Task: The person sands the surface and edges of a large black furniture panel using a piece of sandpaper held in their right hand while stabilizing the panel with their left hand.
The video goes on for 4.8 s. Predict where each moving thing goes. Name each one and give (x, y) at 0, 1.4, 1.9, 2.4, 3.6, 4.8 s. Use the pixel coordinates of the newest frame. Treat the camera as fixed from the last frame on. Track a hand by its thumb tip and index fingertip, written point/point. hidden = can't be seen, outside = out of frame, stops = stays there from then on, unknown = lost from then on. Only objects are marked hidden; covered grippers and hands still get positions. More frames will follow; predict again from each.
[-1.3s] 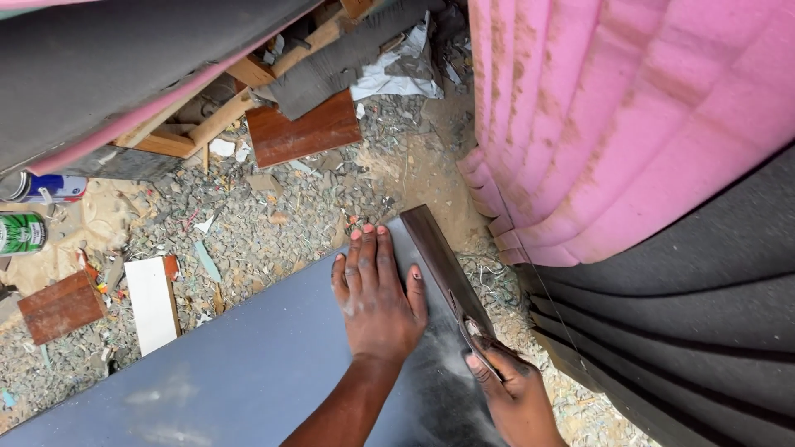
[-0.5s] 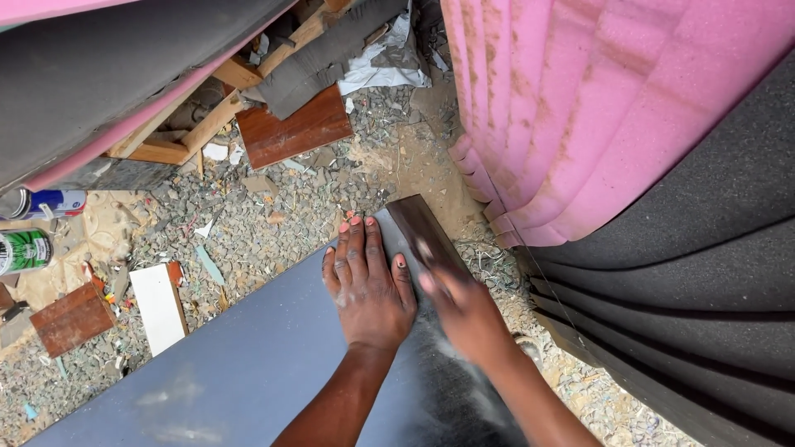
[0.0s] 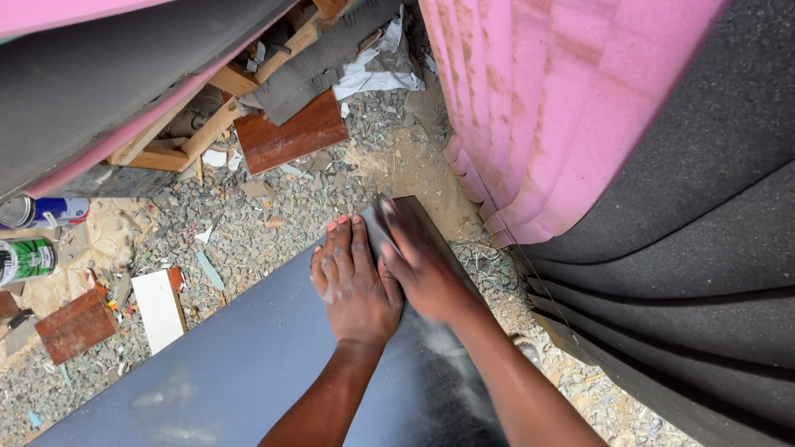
folded piece of sandpaper: (388, 223) (484, 361) (502, 379) (532, 431) (509, 390) (533, 388)
large black furniture panel: (286, 354) (313, 354) (314, 372) (323, 389) (317, 440) outside
left hand: (384, 250)/(358, 215) (391, 249)/(357, 215) (392, 249)/(357, 215) (466, 318)/(419, 274) (474, 357)/(440, 319) (481, 372)/(454, 335)
right hand: (385, 247)/(384, 210) (482, 373)/(468, 339) (503, 417)/(485, 382) outside/(510, 401) (521, 422)/(499, 390) (522, 408)/(520, 370)

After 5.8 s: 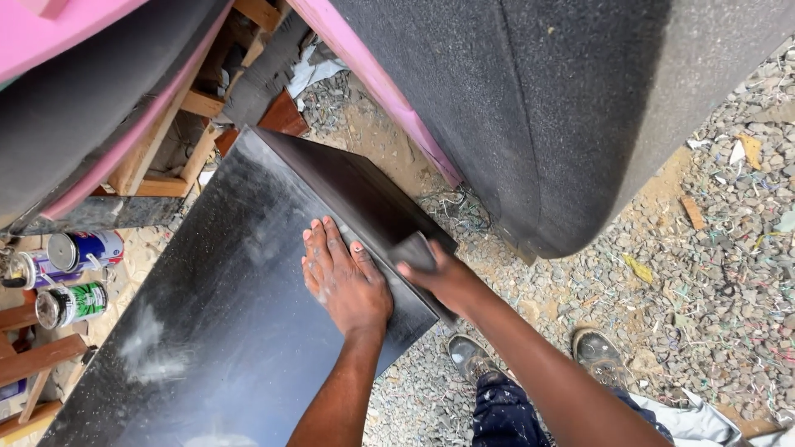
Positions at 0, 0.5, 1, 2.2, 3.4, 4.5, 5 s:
folded piece of sandpaper: (414, 255) (422, 298) (353, 226) (490, 315) (365, 244) (429, 296) (432, 280)
large black furniture panel: (248, 310) (250, 311) (251, 306) (244, 312) (235, 306) (233, 306) (223, 319)
left hand: (357, 246)/(328, 222) (352, 248)/(327, 224) (352, 249)/(331, 225) (349, 252)/(329, 224) (353, 249)/(332, 224) (353, 245)/(327, 223) (373, 245)/(326, 223)
right hand: (393, 273)/(420, 253) (424, 310)/(413, 302) (363, 251)/(364, 249) (491, 331)/(489, 315) (384, 256)/(379, 251) (438, 314)/(431, 323) (421, 287)/(422, 280)

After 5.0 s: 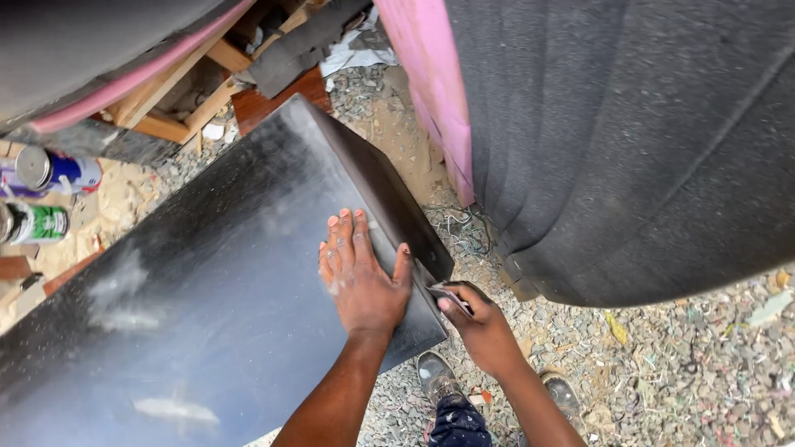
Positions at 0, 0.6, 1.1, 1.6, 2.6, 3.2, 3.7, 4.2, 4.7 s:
folded piece of sandpaper: (448, 296) (449, 278) (440, 253) (435, 252) (433, 255) (435, 253) (441, 260) (434, 252) (438, 254)
large black furniture panel: (230, 286) (218, 273) (280, 229) (279, 226) (277, 233) stops
left hand: (401, 247)/(358, 212) (401, 249)/(376, 213) (444, 193)/(446, 199) (426, 194)/(432, 198) (424, 198)/(429, 199) (427, 197)/(433, 199) (423, 199)/(426, 197) (430, 200)/(432, 192) (426, 187)/(427, 182)
right hand: (439, 300)/(435, 292) (445, 280)/(441, 275) (444, 266)/(435, 254) (439, 266)/(436, 254) (437, 260)/(437, 254) (434, 259)/(429, 248) (445, 256)/(446, 259) (439, 254)/(434, 255) (438, 253)/(432, 255)

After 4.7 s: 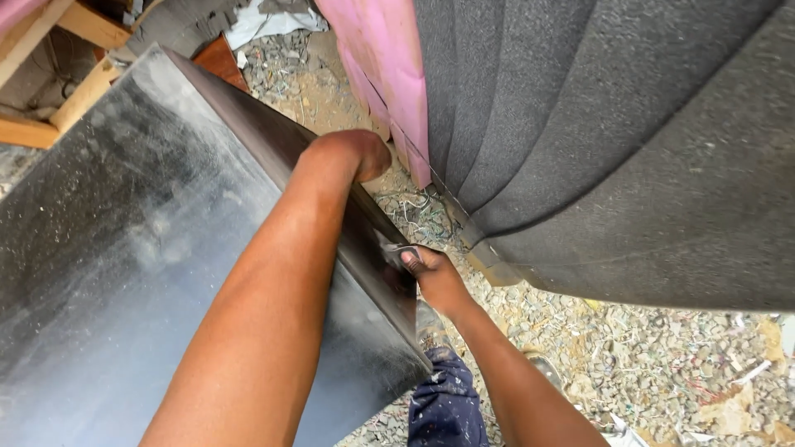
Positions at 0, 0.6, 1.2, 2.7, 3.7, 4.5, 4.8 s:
folded piece of sandpaper: (399, 255) (338, 219) (309, 143) (303, 145) (315, 157) (307, 138) (310, 143)
large black furniture panel: (174, 261) (170, 315) (146, 226) (129, 155) (121, 155) (118, 155) (108, 160)
left hand: (373, 175)/(374, 168) (223, 70)/(207, 75) (235, 55)/(240, 83) outside/(234, 32) outside/(222, 24) outside/(215, 16) outside/(213, 18)
right hand: (400, 255)/(393, 256) (342, 240)/(339, 212) (302, 141)/(299, 137) (306, 148)/(301, 141) (308, 149)/(309, 149) (305, 141)/(301, 138) (306, 145)/(300, 140)

